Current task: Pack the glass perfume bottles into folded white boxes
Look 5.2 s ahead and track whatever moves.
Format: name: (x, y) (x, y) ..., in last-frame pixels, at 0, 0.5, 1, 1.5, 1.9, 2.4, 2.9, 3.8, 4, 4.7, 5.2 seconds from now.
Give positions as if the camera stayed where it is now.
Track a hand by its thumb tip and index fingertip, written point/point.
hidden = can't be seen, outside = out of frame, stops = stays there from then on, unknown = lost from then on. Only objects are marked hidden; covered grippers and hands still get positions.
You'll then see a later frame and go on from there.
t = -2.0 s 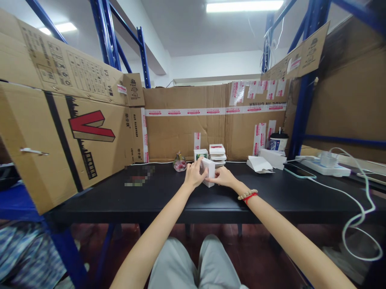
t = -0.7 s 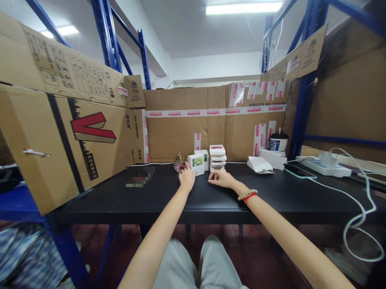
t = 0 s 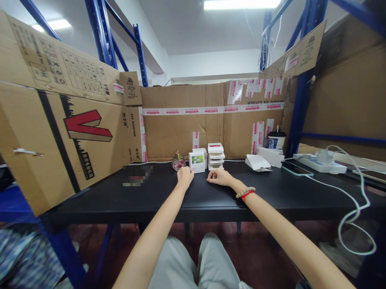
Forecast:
left hand: (192, 169)/(190, 173) (194, 170)/(194, 171) (195, 172)/(195, 168) (196, 173)/(197, 173) (199, 176)/(200, 176) (198, 176)/(200, 176) (198, 176)/(200, 176) (198, 176)/(199, 177) stops

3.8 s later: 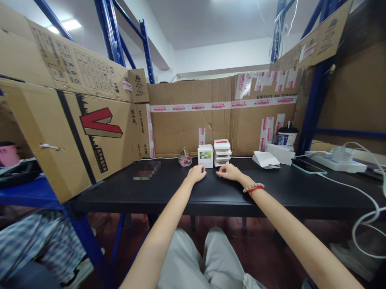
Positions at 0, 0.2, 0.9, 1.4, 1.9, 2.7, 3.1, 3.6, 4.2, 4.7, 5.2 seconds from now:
right hand: (217, 173)/(221, 178) (217, 173)/(221, 178) (218, 173)/(222, 178) (218, 173)/(222, 178) (218, 173)/(222, 178) (218, 172)/(222, 178) (218, 172)/(222, 178) (230, 167)/(232, 170) (239, 166)/(246, 160) (238, 167)/(245, 164) (238, 166)/(242, 161)

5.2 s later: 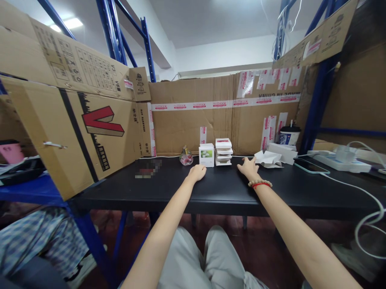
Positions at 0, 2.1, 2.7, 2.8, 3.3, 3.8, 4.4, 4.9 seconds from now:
plain white folding carton: (267, 157) (238, 163) (238, 163) (239, 163) (237, 146) (218, 159) (216, 162) (216, 162)
left hand: (204, 168)/(206, 173) (204, 169)/(206, 173) (204, 169)/(206, 173) (204, 169)/(206, 173) (210, 166)/(209, 170) (214, 163)/(210, 167) (214, 163)/(210, 165) (214, 161)/(211, 159)
right hand: (239, 165)/(243, 160) (234, 163)/(245, 162) (234, 166)/(244, 163) (234, 165)/(245, 162) (235, 152)/(244, 143) (220, 165)/(222, 156) (218, 167)/(220, 157) (216, 169)/(220, 151)

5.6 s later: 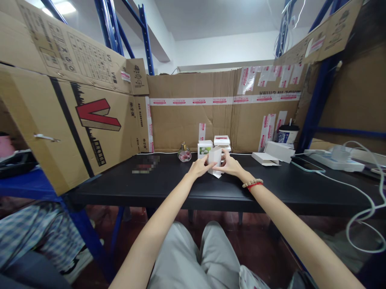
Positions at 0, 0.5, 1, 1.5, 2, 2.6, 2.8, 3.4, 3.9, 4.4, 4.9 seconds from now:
left hand: (216, 162)/(212, 156) (212, 159)/(208, 151) (211, 157)/(209, 150) (208, 155)/(205, 148) (204, 153)/(203, 151) (205, 154)/(208, 150) (206, 154)/(206, 149) (205, 153)/(207, 151) (207, 153)/(206, 150) (207, 154)/(208, 149) (208, 155)/(210, 148)
right hand: (213, 168)/(219, 149) (214, 165)/(220, 149) (215, 162)/(220, 145) (215, 163)/(216, 150) (217, 160)/(216, 152) (217, 159)/(217, 151) (218, 157)/(219, 151) stops

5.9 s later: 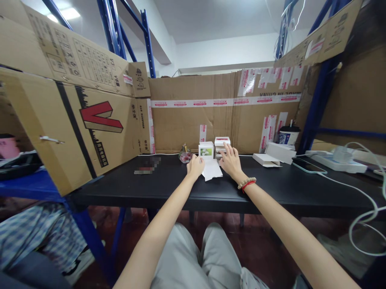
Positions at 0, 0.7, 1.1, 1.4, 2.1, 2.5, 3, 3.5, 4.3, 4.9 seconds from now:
white box with pink picture: (222, 140) (222, 141) (218, 142) (216, 144) (203, 147) (190, 144) (198, 153) (208, 160) (223, 150) (210, 168)
left hand: (201, 160)/(203, 160) (208, 160)/(210, 164) (207, 158)/(201, 144) (207, 157)/(198, 143) (202, 152)/(197, 146) (188, 147)/(182, 147) (181, 149)/(190, 149) (194, 148)/(202, 151) (213, 160)/(217, 163) (208, 153)/(205, 153)
right hand: (223, 158)/(220, 151) (225, 159)/(224, 145) (221, 156)/(218, 141) (218, 158)/(213, 144) (216, 159)/(209, 150) (218, 160)/(213, 159) (216, 161)/(214, 155) (217, 161)/(209, 155) (230, 146)/(234, 140) (215, 158)/(215, 154)

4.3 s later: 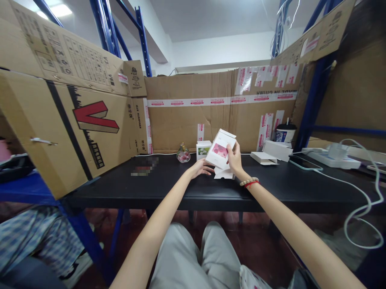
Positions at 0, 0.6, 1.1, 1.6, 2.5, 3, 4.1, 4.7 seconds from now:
white box with pink picture: (221, 149) (208, 168) (205, 166) (207, 168) (207, 170) (207, 169) (208, 172) (207, 173)
left hand: (211, 160)/(215, 162) (206, 152)/(203, 153) (200, 153)/(197, 153) (207, 152)/(205, 153) (210, 154)/(206, 155) (208, 153)/(205, 153) (212, 157)/(204, 153) (211, 157)/(207, 157)
right hand: (228, 145)/(232, 139) (213, 157)/(213, 153) (209, 167)/(211, 152) (220, 154)/(217, 150) (218, 153)/(212, 152) (217, 152)/(212, 151) (216, 156)/(211, 154) (216, 158)/(212, 158)

